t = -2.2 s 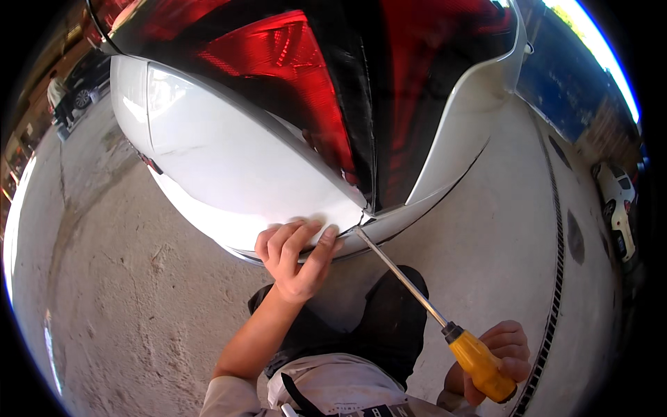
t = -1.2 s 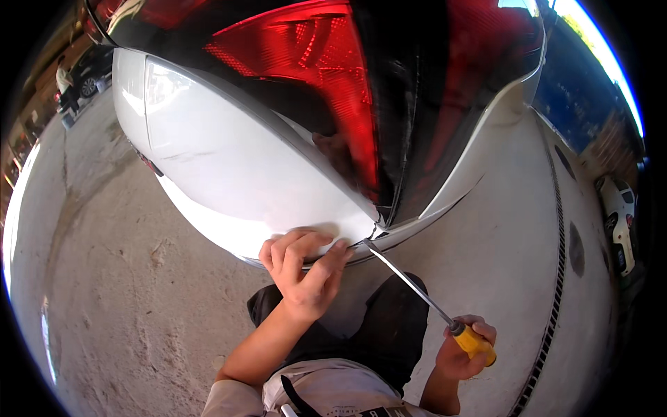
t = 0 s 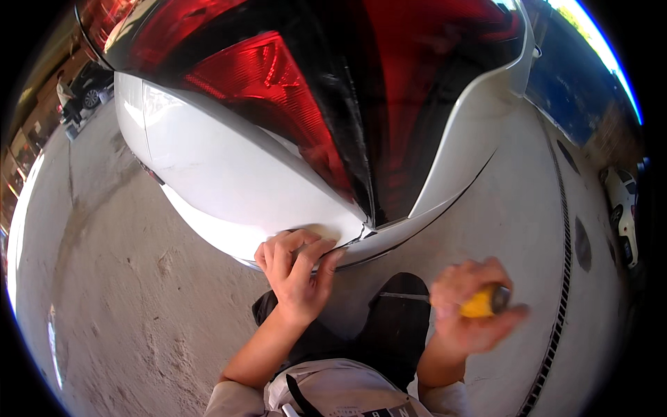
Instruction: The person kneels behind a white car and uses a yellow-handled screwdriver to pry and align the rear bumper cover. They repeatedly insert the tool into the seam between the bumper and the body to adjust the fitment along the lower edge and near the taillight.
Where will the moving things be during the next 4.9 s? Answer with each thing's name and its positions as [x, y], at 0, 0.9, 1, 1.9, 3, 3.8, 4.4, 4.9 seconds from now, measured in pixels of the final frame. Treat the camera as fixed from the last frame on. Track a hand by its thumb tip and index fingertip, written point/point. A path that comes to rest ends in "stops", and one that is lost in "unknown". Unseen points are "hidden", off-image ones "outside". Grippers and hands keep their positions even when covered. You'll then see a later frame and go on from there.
yellow-handled screwdriver: [471, 302] [486, 285] [471, 280] [452, 336] [448, 320] [398, 257] [440, 329] [367, 316]
left hand: [338, 252]/[330, 244] [346, 254]/[336, 241] [347, 254]/[337, 242] [345, 254]/[335, 244] [339, 250]/[338, 244] [310, 269]/[257, 238] [311, 267]/[263, 233] [314, 265]/[270, 232]

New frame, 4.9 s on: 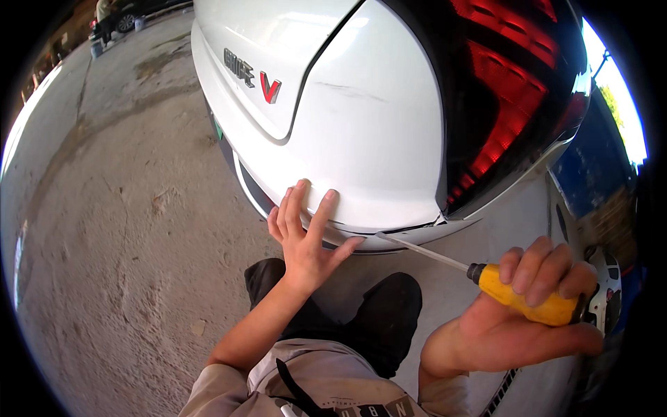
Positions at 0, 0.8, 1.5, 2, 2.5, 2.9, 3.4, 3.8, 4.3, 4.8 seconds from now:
yellow-handled screwdriver: [477, 273] [440, 321] [415, 282] [417, 255] [408, 255] [448, 243] [444, 287] [466, 334] [462, 306] [456, 298]
left hand: [355, 240]/[332, 195] [360, 241]/[325, 195] [354, 241]/[316, 195] [368, 241]/[331, 195] [405, 233]/[407, 213] [401, 233]/[403, 218] [404, 232]/[402, 217] stops
right hand: [594, 355]/[556, 291] outside/[472, 385] [388, 270]/[399, 269] [393, 237]/[403, 243] [393, 240]/[398, 236] [427, 223]/[430, 232] [440, 272]/[440, 264] [496, 328]/[486, 328] [452, 303]/[447, 282] [440, 272]/[455, 257]

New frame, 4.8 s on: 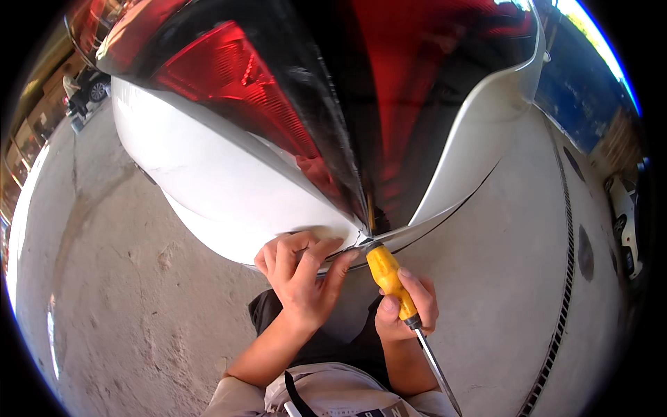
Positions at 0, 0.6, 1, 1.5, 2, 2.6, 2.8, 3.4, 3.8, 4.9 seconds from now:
yellow-handled screwdriver: [414, 323] [419, 322] [420, 322] [426, 322] [410, 328] [419, 317] [413, 321] [421, 308] [432, 303] [417, 332]
left hand: [350, 256]/[337, 242] [353, 306]/[333, 304] [359, 294]/[339, 300] [316, 268]/[326, 280] [322, 270]/[321, 285] [321, 265]/[317, 281] [323, 266]/[321, 279] [315, 271]/[309, 267] [334, 273]/[320, 238] [300, 267]/[264, 235]
right hand: [386, 297]/[409, 273] [397, 301]/[419, 271] [401, 295]/[420, 266] [409, 298]/[424, 270] [388, 306]/[403, 279] [389, 294]/[403, 268] [388, 291]/[402, 268] [396, 282]/[405, 262] [411, 277]/[416, 257] [408, 337]/[411, 338]

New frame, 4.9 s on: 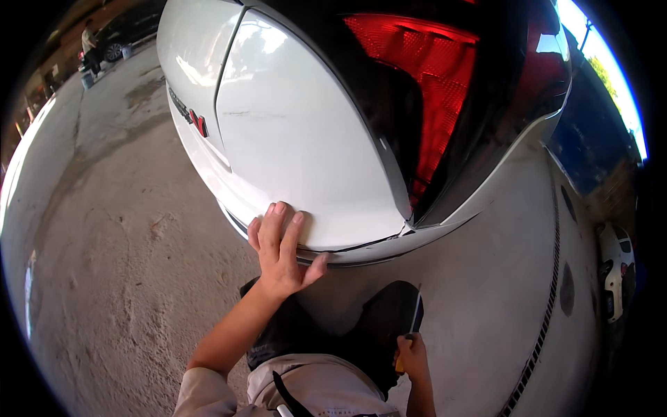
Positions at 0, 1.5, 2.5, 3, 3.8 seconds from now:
yellow-handled screwdriver: [411, 334] hidden [327, 265] [312, 297] [471, 340]
left hand: [322, 253]/[296, 215] [325, 263]/[305, 225] [342, 251]/[291, 216] [296, 246]/[239, 214] [339, 266]/[335, 242]
right hand: [402, 337]/[404, 339] [339, 227]/[333, 224] [328, 255]/[321, 259] [301, 302]/[305, 299] outside/[553, 387]

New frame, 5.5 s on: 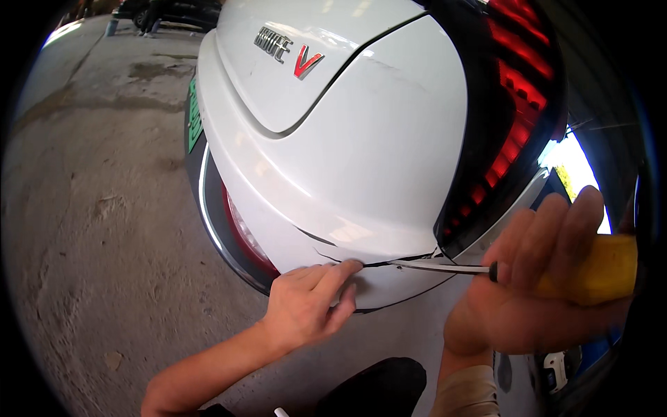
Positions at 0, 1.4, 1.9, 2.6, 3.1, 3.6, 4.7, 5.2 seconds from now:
yellow-handled screwdriver: [511, 271] [459, 348] [448, 335] [441, 327] [409, 326] [383, 319] [305, 370] [301, 408]
left hand: [347, 288]/[358, 263] [328, 274]/[325, 250] [343, 276]/[340, 235] [324, 286]/[319, 234] [382, 232]/[415, 190] [359, 212]/[396, 162] [360, 202]/[398, 160] [359, 203]/[391, 163]
right hand: [622, 294]/[597, 142] outside/[495, 404] [488, 373]/[476, 355] [473, 332]/[462, 322] [443, 334]/[431, 324] [415, 333]/[397, 317] outside [290, 399]/[313, 388]

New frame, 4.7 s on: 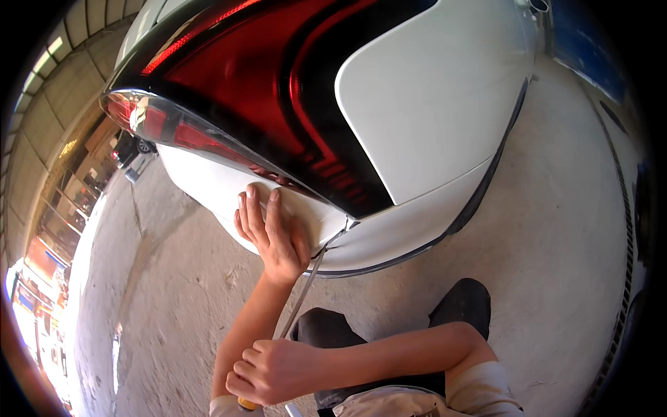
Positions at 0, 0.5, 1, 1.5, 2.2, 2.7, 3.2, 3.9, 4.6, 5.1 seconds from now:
yellow-handled screwdriver: [281, 336] [295, 357] [391, 236] [388, 242] [389, 243] [389, 241] [389, 253] [396, 242] [395, 250] [511, 255]
left hand: [288, 221]/[272, 191] [287, 222]/[275, 191] [334, 255]/[317, 232] [335, 253]/[325, 232] [332, 256]/[323, 236] [334, 252]/[325, 233] [334, 249]/[326, 233] [343, 252]/[328, 234] [340, 242]/[324, 233] [339, 242]/[324, 233]
right hand: [245, 381]/[248, 373] [291, 352]/[299, 345] [362, 231]/[377, 230] [357, 237]/[376, 240] [357, 237]/[374, 239] [357, 236]/[375, 239] [361, 248]/[378, 247] [363, 234]/[384, 238] [369, 244]/[385, 243] [541, 262]/[528, 253]

